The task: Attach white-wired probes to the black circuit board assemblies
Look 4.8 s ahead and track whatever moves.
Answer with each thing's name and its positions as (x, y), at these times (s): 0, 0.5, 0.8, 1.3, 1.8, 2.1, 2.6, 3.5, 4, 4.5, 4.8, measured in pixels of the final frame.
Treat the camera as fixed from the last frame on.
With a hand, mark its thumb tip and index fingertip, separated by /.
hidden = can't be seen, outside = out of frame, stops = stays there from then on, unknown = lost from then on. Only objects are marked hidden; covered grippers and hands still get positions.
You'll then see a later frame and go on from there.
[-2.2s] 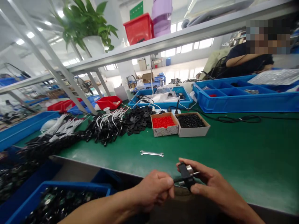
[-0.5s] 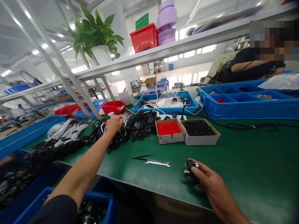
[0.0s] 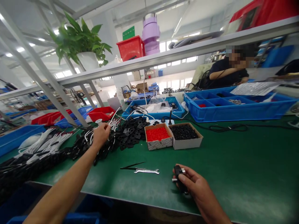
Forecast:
black circuit board assembly: (181, 179) (183, 186) (188, 179) (182, 180) (185, 177) (185, 179) (184, 179) (180, 184) stops
white-wired probe with black plate: (111, 119) (144, 166) (143, 168) (135, 179) (135, 180) (134, 180) (135, 179) (141, 177) (147, 178) (145, 178) (136, 178)
left hand: (110, 127)/(109, 128) (136, 171)/(135, 170) (138, 172)/(138, 170) (168, 175)/(171, 174) (160, 179)/(163, 179) (161, 179)/(163, 180) (161, 181)/(164, 182) (167, 183)/(166, 187) (169, 183)/(167, 188) (170, 182)/(169, 184) (170, 182)/(170, 182)
right hand: (178, 173)/(176, 165) (184, 183)/(178, 169) (193, 177)/(184, 163) (185, 177)/(180, 165) (186, 173)/(182, 164) (184, 174)/(180, 165) (183, 175)/(180, 165) (176, 190)/(175, 168) (176, 191)/(177, 169) (177, 185)/(177, 166) (178, 185)/(174, 172)

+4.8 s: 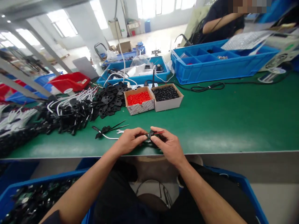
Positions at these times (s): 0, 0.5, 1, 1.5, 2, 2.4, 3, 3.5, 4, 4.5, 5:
black circuit board assembly: (156, 138) (154, 140) (156, 140) (154, 141) (151, 142) (152, 146) (158, 141) (159, 139) (158, 131) (161, 137) (160, 139)
white-wired probe with black plate: (114, 139) (108, 145) (110, 144) (112, 145) (110, 145) (119, 151) (131, 146) (138, 146) (103, 147) (119, 136) (135, 143)
small silver wrench: (121, 132) (121, 132) (121, 132) (121, 132) (121, 132) (131, 132) (142, 133) (148, 134) (149, 128) (150, 131) (144, 130)
left hand: (146, 137)/(147, 137) (148, 134)/(147, 139) (148, 136)/(150, 136) (147, 138)/(146, 141) (146, 139)/(147, 141) (126, 133)/(127, 130) (137, 138)/(142, 136) (149, 136)/(146, 141) (139, 131)/(140, 132) (142, 141)/(148, 134) (142, 131)/(140, 136)
right hand: (152, 138)/(151, 129) (154, 138)/(153, 128) (154, 135)/(154, 127) (151, 137)/(151, 129) (150, 139)/(150, 130) (148, 141)/(148, 135) (160, 132)/(155, 125) (164, 130)/(157, 124) (154, 130)/(154, 123) (161, 126)/(155, 125) (162, 128)/(154, 124)

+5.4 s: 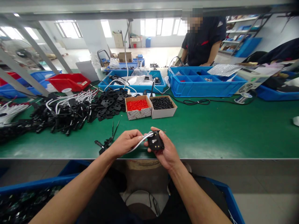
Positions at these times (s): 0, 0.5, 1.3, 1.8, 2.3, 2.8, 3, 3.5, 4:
black circuit board assembly: (155, 141) (154, 145) (154, 142) (153, 141) (153, 151) (155, 143) (155, 143) (153, 143) (152, 144)
white-wired probe with black plate: (132, 150) (125, 158) (127, 154) (130, 166) (138, 161) (139, 161) (143, 158) (144, 169) (140, 158)
small silver wrench: (145, 136) (142, 136) (143, 137) (145, 139) (141, 144) (146, 141) (147, 142) stops
left hand: (144, 136)/(140, 142) (143, 137)/(139, 138) (144, 136)/(140, 145) (148, 138)/(146, 147) (137, 143)/(132, 141) (147, 141)/(144, 151) (149, 142)/(148, 151) (148, 144)/(148, 152) (146, 143)/(145, 153)
right hand: (159, 132)/(152, 128) (153, 134)/(147, 133) (157, 132)/(150, 129) (158, 133)/(151, 128) (150, 140)/(144, 139) (158, 134)/(149, 130) (161, 132)/(151, 130) (160, 134)/(150, 129) (157, 136)/(148, 131)

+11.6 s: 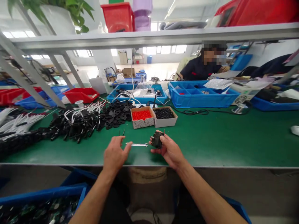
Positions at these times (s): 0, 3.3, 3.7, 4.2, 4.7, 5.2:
black tweezers: (121, 134) hidden (149, 148) (142, 143) (122, 142) (122, 142)
black circuit board assembly: (158, 139) (167, 150) (154, 147) (152, 148) (157, 141) (156, 144)
right hand: (159, 136)/(155, 132) (166, 162)/(158, 145) (153, 149)/(151, 141) (153, 142)/(152, 138) (156, 136)/(156, 133) (155, 139)/(155, 138)

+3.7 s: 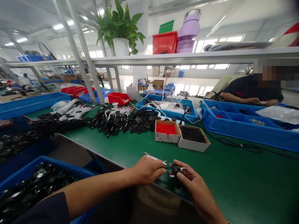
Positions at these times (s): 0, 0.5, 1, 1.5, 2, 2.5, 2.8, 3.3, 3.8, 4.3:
black tweezers: (171, 169) (164, 160) (143, 151) stops
black circuit board assembly: (177, 170) (173, 170) (181, 165) (177, 167) (178, 167) (176, 168) (177, 170) (177, 168) (180, 163) (177, 165)
white-wired probe with black plate: hidden hidden hidden hidden hidden (135, 143) (139, 149) stops
left hand: (165, 170)/(160, 174) (159, 164)/(155, 164) (135, 135)/(137, 131) (118, 107)/(117, 107) (115, 104)/(114, 104) (141, 143)/(139, 144) (147, 151)/(145, 152) (168, 159)/(169, 157) (161, 152)/(162, 153) (162, 156)/(162, 159)
right hand: (176, 173)/(173, 162) (177, 164)/(174, 158) (181, 158)/(179, 154) (179, 161)/(178, 159) (179, 160)/(177, 157) (177, 163)/(175, 156) (176, 165)/(174, 156) (177, 164)/(175, 154) (183, 158)/(180, 154) (179, 160)/(177, 153)

